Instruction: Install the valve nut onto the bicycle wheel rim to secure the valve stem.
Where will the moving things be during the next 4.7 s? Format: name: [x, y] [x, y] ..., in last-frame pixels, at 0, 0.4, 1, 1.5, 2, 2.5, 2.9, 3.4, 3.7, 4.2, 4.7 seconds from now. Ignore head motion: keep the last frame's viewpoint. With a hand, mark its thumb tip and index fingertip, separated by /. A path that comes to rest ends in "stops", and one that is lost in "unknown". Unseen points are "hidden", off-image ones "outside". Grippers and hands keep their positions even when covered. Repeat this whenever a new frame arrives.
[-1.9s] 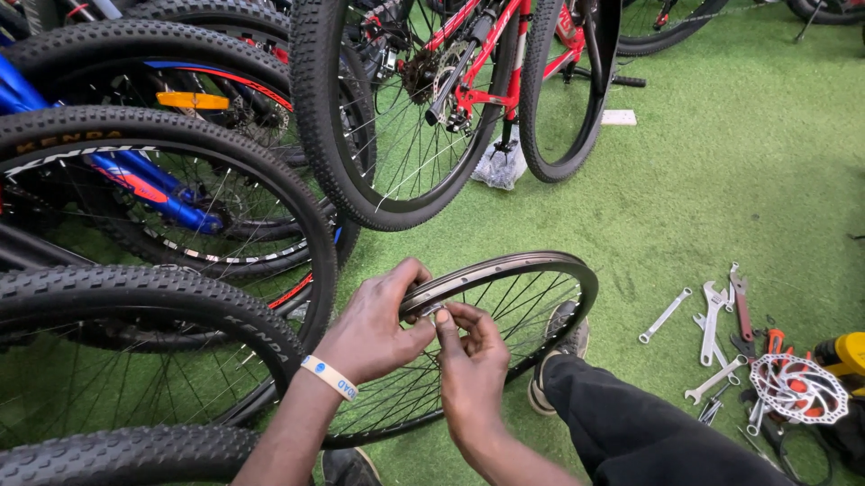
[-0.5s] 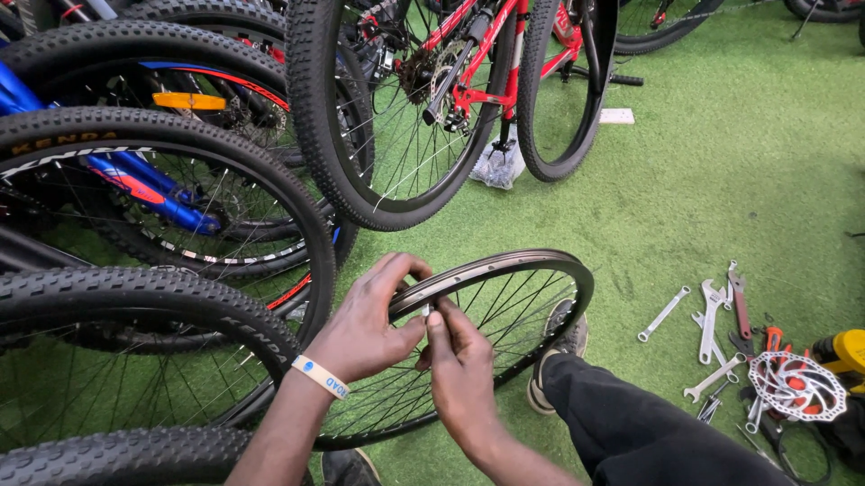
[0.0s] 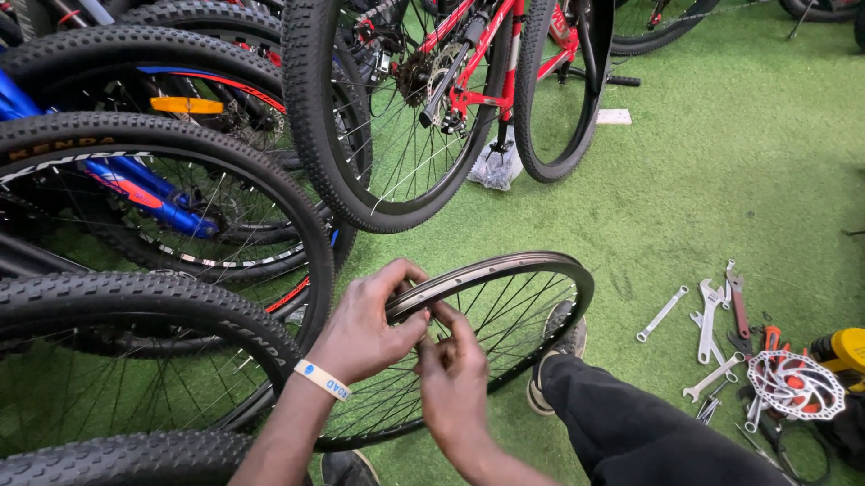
right hand: [423, 338]/[437, 302] [444, 321]/[434, 306] [451, 315]/[443, 298] [439, 323]/[426, 299] [424, 329]/[427, 302] [414, 361]/[449, 304] [412, 343]/[445, 298] [424, 330]/[424, 299] [429, 319]/[437, 299] [448, 311]/[419, 325] [423, 334]/[434, 303]

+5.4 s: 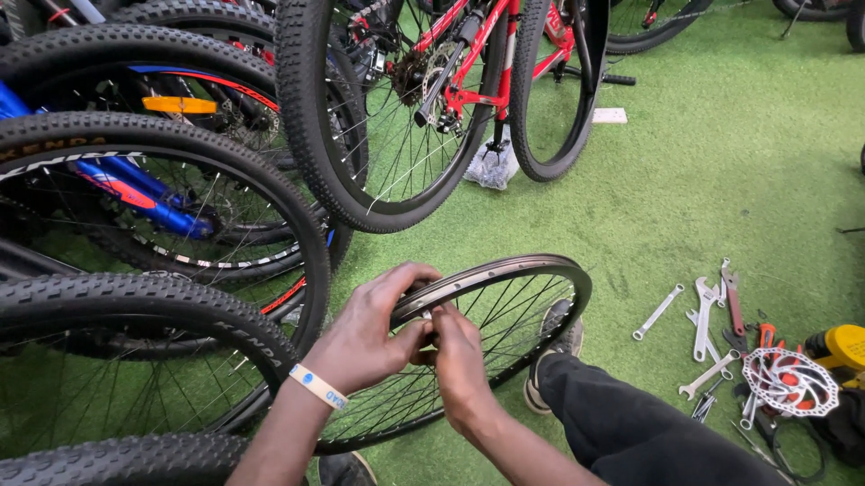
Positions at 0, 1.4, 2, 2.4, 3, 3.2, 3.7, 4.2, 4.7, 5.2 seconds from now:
black spoked wheel without tire: [432, 352] [430, 351] [430, 352] [433, 351] [436, 344] [433, 345] [426, 345] [418, 345] [410, 348] [408, 346]
small silver spoke wrench: [427, 316] [418, 319] [420, 321] [428, 312] [454, 309] [452, 291] [438, 288] [434, 285] [428, 288] [427, 292]
left hand: [421, 323]/[438, 282] [417, 326]/[417, 295] [423, 325]/[424, 289] [420, 321]/[421, 291] [412, 295]/[410, 270] [414, 296]/[409, 273] [415, 290]/[400, 278] [411, 290]/[401, 273] [402, 295]/[392, 279] [411, 297]/[399, 280]
right hand: [437, 310]/[420, 328] [423, 321]/[422, 306] [429, 314]/[410, 318] [437, 315]/[427, 321] [454, 315]/[446, 324] [450, 303]/[445, 301] [430, 304]/[434, 295] [427, 292]/[431, 298] [411, 294]/[435, 277] [415, 300]/[446, 278]

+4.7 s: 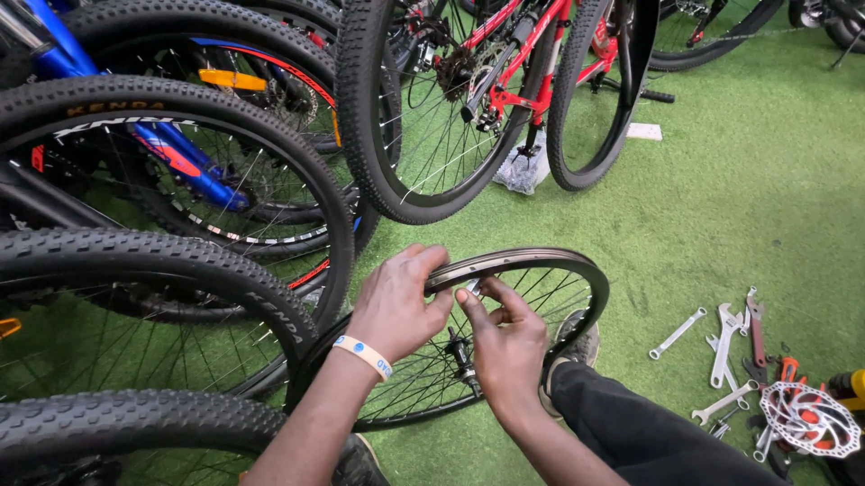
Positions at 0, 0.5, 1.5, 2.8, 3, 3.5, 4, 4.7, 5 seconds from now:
small silver spoke wrench: [476, 288] [473, 291] [459, 301] [454, 306] [459, 300] stops
left hand: [450, 291]/[440, 274] [459, 295]/[447, 276] [444, 302]/[451, 276] [441, 309]/[452, 278] [458, 301]/[455, 276] [447, 308]/[469, 272] [452, 306]/[450, 284] [453, 305]/[461, 275] [458, 301]/[457, 280]
right hand: [461, 291]/[482, 277] [462, 298]/[492, 280] [451, 320]/[472, 290] [445, 317]/[467, 288] [459, 316]/[454, 290] [474, 303]/[446, 304] [463, 313]/[451, 296] [454, 318]/[462, 291] [458, 317]/[453, 292]

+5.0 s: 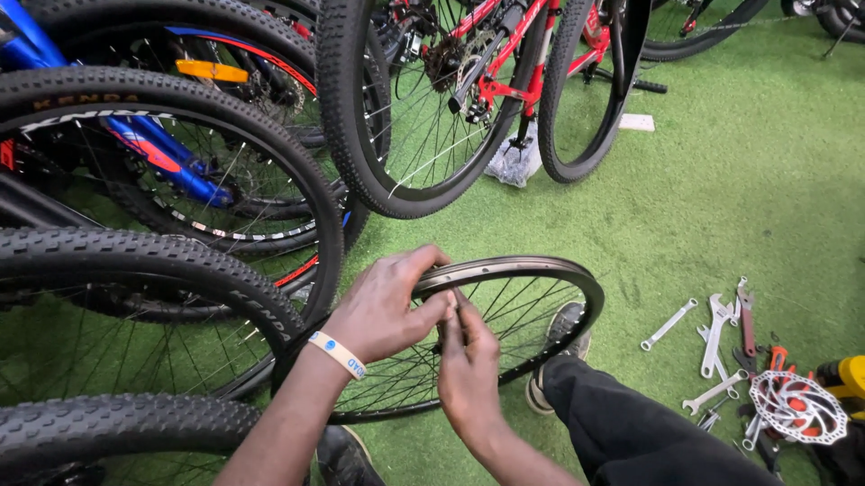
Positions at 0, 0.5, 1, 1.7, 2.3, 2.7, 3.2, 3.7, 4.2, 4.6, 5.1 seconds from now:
left hand: [446, 296]/[446, 274] [437, 304]/[455, 267] [438, 303]/[428, 283] [449, 313]/[465, 268] [440, 298]/[439, 271] [444, 305]/[461, 269] [443, 299]/[444, 272] [448, 300]/[455, 272] [448, 289]/[443, 267] [440, 297]/[472, 259] [437, 302]/[452, 267]
right hand: [448, 312]/[442, 286] [460, 297]/[434, 302] [432, 320]/[451, 287] [465, 294]/[442, 307] [447, 305]/[428, 290] [468, 295]/[433, 306] [448, 305]/[443, 283] [468, 291]/[438, 306] [441, 313]/[438, 284] [460, 293]/[437, 291] [438, 309]/[443, 279]

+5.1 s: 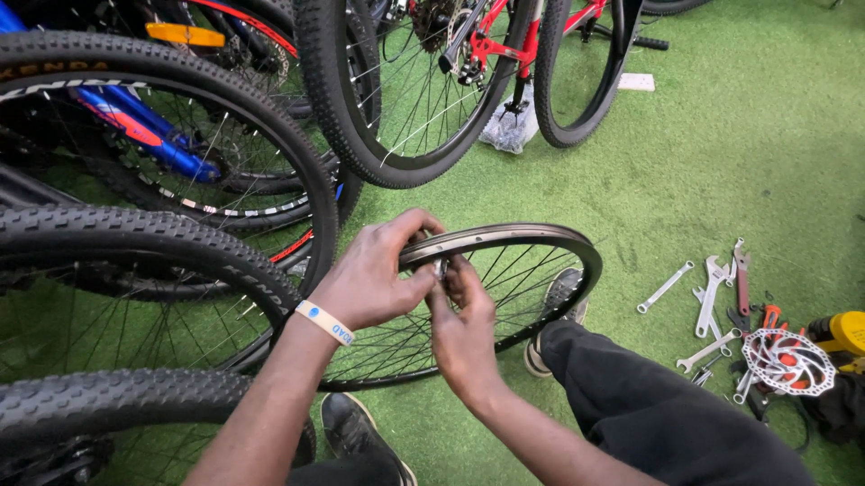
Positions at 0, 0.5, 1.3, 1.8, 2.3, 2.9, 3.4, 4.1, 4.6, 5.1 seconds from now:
left hand: [429, 273]/[444, 236] [429, 268]/[458, 223] [439, 278]/[455, 231] [424, 272]/[436, 238] [432, 274]/[453, 221] [424, 270]/[438, 236] [434, 272]/[438, 233] [431, 272]/[451, 230] [429, 270]/[438, 236] [426, 267]/[425, 241]
right hand: [430, 280]/[435, 250] [457, 266]/[428, 273] [450, 262]/[430, 256] [433, 282]/[430, 255] [455, 255]/[421, 272] [444, 266]/[422, 252] [445, 267]/[437, 258] [453, 263]/[424, 277] [426, 280]/[424, 263] [447, 282]/[432, 265]

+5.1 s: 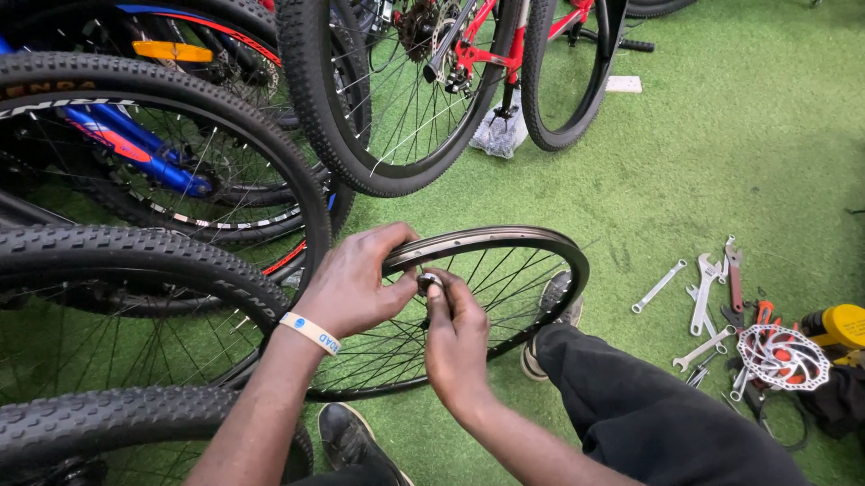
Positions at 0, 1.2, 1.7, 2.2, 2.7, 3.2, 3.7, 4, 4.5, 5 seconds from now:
small silver spoke wrench: [430, 279] [448, 260] [434, 260] [426, 263] [424, 261] [432, 263] [424, 267] stops
left hand: [413, 274]/[411, 248] [429, 265]/[424, 245] [417, 266]/[414, 252] [412, 273]/[434, 218] [407, 271]/[426, 228] [414, 266]/[424, 236] [418, 275]/[417, 244] [430, 263]/[405, 258] [407, 275]/[422, 235] [423, 268]/[416, 242]
right hand: [434, 288]/[420, 272] [458, 265]/[448, 246] [439, 264]/[432, 248] [436, 264]/[427, 243] [419, 294]/[435, 258] [409, 299]/[423, 253] [416, 290]/[429, 256] [417, 316]/[441, 258] [414, 307]/[434, 258] [407, 326]/[439, 261]

